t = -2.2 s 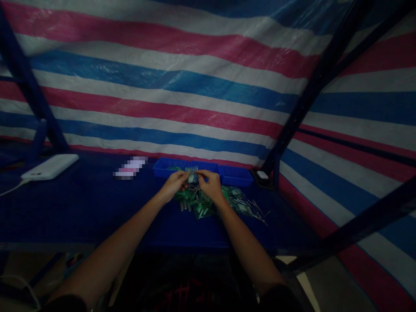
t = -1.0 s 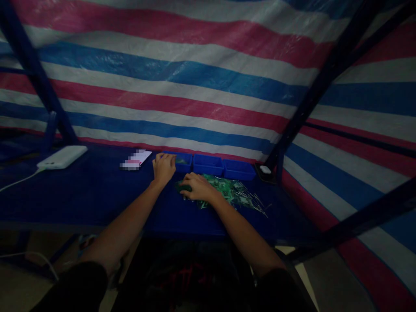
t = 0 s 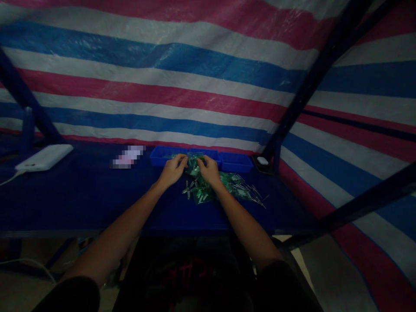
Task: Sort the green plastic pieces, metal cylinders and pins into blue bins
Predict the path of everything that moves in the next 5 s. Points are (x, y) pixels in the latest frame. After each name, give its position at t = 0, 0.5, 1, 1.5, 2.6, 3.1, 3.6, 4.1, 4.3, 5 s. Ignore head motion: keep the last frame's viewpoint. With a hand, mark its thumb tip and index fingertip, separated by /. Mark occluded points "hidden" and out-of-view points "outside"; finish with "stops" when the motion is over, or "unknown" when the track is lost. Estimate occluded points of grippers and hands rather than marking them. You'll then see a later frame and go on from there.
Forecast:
small green plastic bag of parts: (192, 163) (194, 165) (218, 170) (191, 159) (170, 155) (175, 157) hidden hidden hidden hidden
green plastic bag of metal pieces: (202, 195) (202, 195) (202, 195) (202, 195) (202, 195) (201, 205) (192, 189) hidden hidden hidden
left hand: (187, 160)/(188, 158) (190, 162)/(190, 162) (204, 191)/(203, 181) (188, 159)/(187, 161) (163, 149)/(170, 152) (202, 206)/(202, 197) (199, 189)/(198, 181) (194, 172)/(194, 168) (207, 187)/(209, 177) (221, 196)/(228, 190)
right hand: (197, 160)/(196, 164) (198, 161)/(198, 161) (218, 160)/(223, 167) (207, 154)/(209, 162) (213, 156)/(211, 156) (202, 165)/(200, 164) (199, 162)/(197, 162) (214, 152)/(212, 153) (220, 151)/(219, 153) (218, 152)/(217, 155)

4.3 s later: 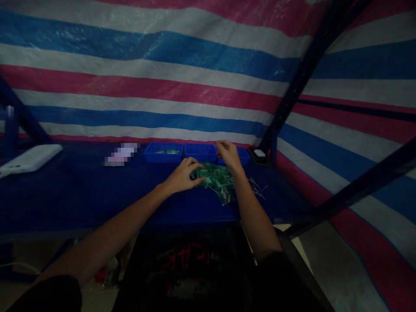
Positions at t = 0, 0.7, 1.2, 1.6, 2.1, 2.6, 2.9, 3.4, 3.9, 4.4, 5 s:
small green plastic bag of parts: hidden hidden hidden (198, 151) (205, 152) (192, 149) (164, 141) (160, 151) hidden hidden hidden
small green plastic bag of parts: hidden hidden hidden hidden hidden hidden hidden hidden (224, 152) (194, 157) (198, 153)
left hand: (204, 180)/(205, 170) (219, 188)/(225, 181) (221, 184)/(222, 186) (194, 152)/(195, 153) (194, 151)/(196, 157) (186, 147)/(186, 151) (160, 140)/(163, 142) (192, 156)/(191, 151) (201, 161)/(202, 158) (195, 157)/(197, 157) (194, 150)/(197, 161)
right hand: (216, 143)/(214, 145) (214, 145)/(213, 148) (214, 145)/(213, 148) (211, 142)/(208, 154) (209, 148)/(210, 149) (202, 152)/(199, 152) (224, 146)/(222, 149) (217, 167)/(223, 168) (224, 150)/(224, 153) (192, 162)/(194, 167) (206, 153)/(202, 159)

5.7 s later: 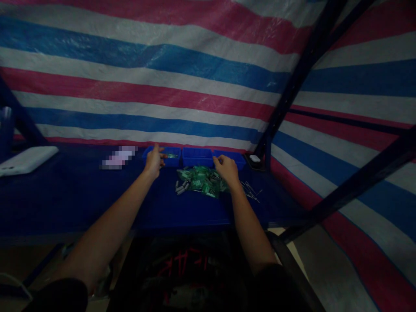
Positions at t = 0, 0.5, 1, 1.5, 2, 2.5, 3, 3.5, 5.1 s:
small green plastic bag of parts: hidden (202, 170) (190, 160) (198, 168) (200, 131) (158, 152) hidden hidden hidden
small green plastic bag of parts: hidden hidden hidden hidden hidden hidden (221, 167) (187, 162) (167, 153)
left hand: (160, 144)/(167, 149) (197, 170)/(198, 169) (187, 151)/(194, 162) (201, 173)/(202, 160) (204, 178)/(206, 167) (205, 191)/(207, 183) (206, 186)/(207, 179) (185, 155)/(186, 159) unknown
right hand: (214, 159)/(215, 163) (206, 167)/(208, 172) (200, 165)/(196, 163) (201, 161)/(196, 163) (203, 138)/(200, 134) (212, 177)/(209, 170) (228, 166)/(226, 167) (196, 165)/(190, 162) (235, 185)/(236, 176)

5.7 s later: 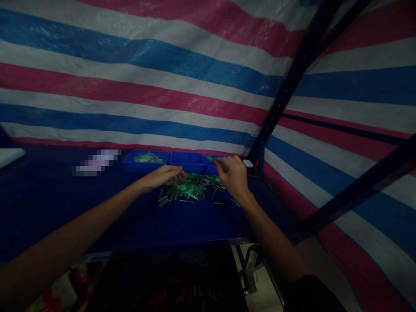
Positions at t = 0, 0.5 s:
small green plastic bag of parts: (212, 160) (168, 163)
left hand: (182, 170)/(184, 177) (164, 163)/(163, 163)
right hand: (214, 164)/(211, 165) (181, 165)/(172, 161)

